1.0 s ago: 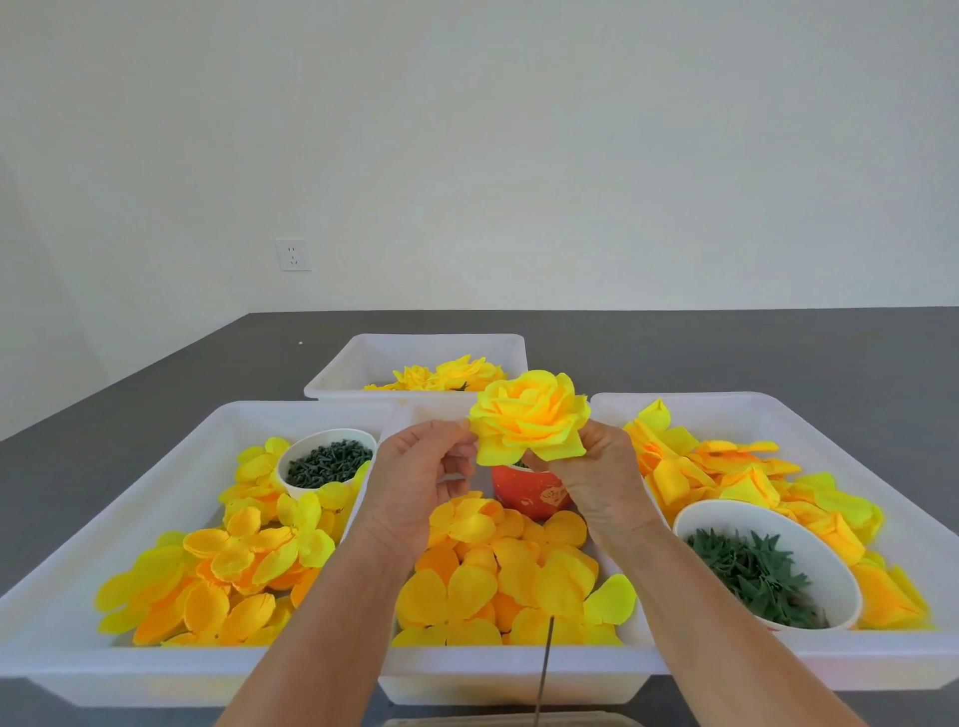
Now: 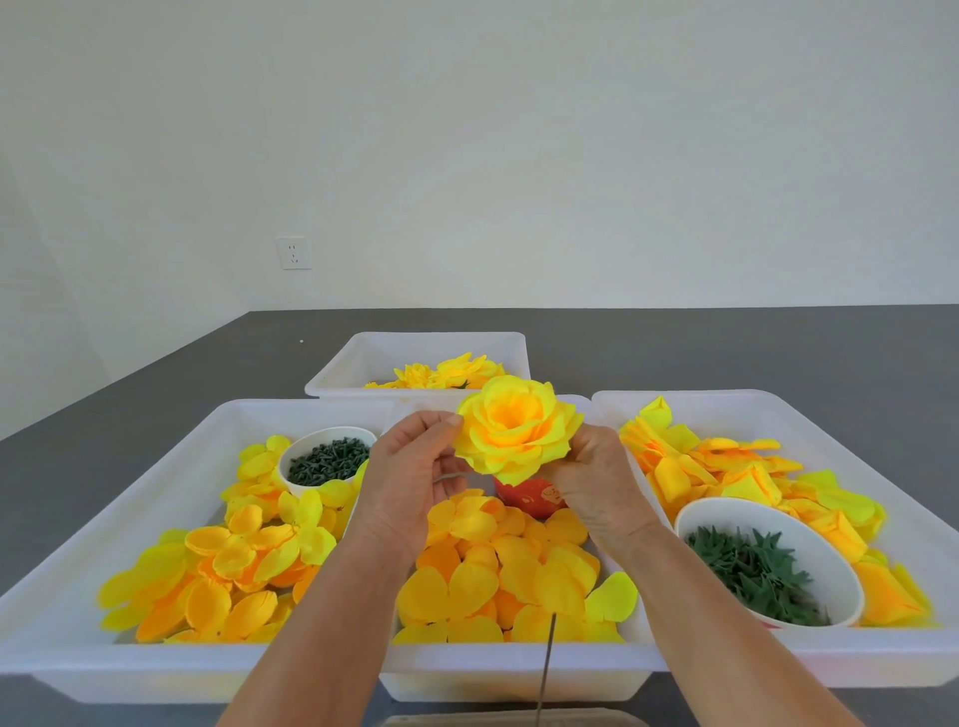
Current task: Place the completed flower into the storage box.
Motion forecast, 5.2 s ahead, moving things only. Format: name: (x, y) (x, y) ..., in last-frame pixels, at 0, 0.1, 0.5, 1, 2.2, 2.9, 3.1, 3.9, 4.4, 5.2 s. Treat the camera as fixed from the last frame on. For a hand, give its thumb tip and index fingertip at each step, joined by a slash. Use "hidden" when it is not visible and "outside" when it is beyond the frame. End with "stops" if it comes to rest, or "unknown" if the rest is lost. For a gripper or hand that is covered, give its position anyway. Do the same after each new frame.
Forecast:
assembled yellow fabric rose: (515, 427) (513, 426) (519, 416) (521, 417) (510, 435) (512, 431) (510, 434) (489, 415) (477, 374) (431, 311)
left hand: (459, 421)/(466, 425) (455, 425)/(463, 431) (473, 432)/(475, 421) (472, 431)/(479, 446) (488, 456)/(492, 438) (472, 450)/(462, 445) (467, 449)/(467, 450) (452, 443)/(451, 446) (422, 421)/(433, 426) (411, 436)/(426, 435)
right hand: (507, 452)/(510, 435) (509, 449)/(511, 436) (513, 441)/(514, 428) (514, 446)/(521, 448) (514, 459)/(516, 464) (514, 448)/(510, 447) (510, 452)/(508, 444) (494, 440)/(484, 437) (481, 413)/(478, 405) (432, 344)/(436, 340)

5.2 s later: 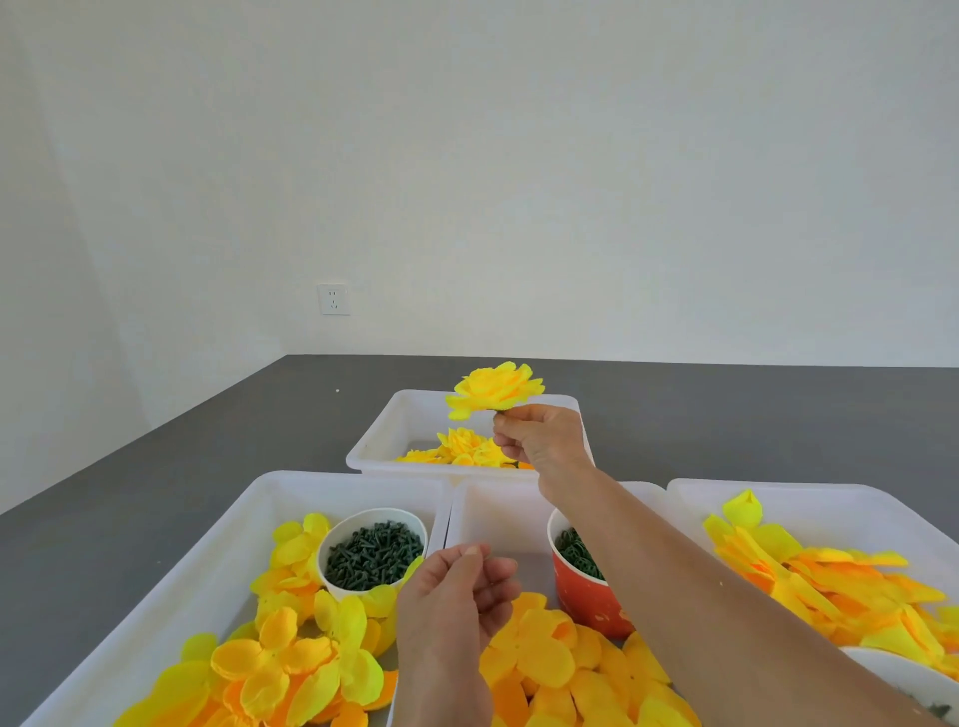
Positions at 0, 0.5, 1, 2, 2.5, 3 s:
assembled yellow fabric rose: (494, 390) (474, 392) (444, 411) (456, 437) (461, 443) (461, 443)
left hand: (477, 547)/(494, 547) (479, 553)/(496, 556) (481, 555)/(495, 562) (472, 549)/(489, 548) (481, 554)/(501, 551) (489, 552)/(512, 558)
right hand: (491, 423)/(496, 420) (474, 427)/(479, 422) (468, 425)/(465, 434) (484, 448)/(484, 442) (499, 467)/(495, 480) (509, 503)/(511, 523)

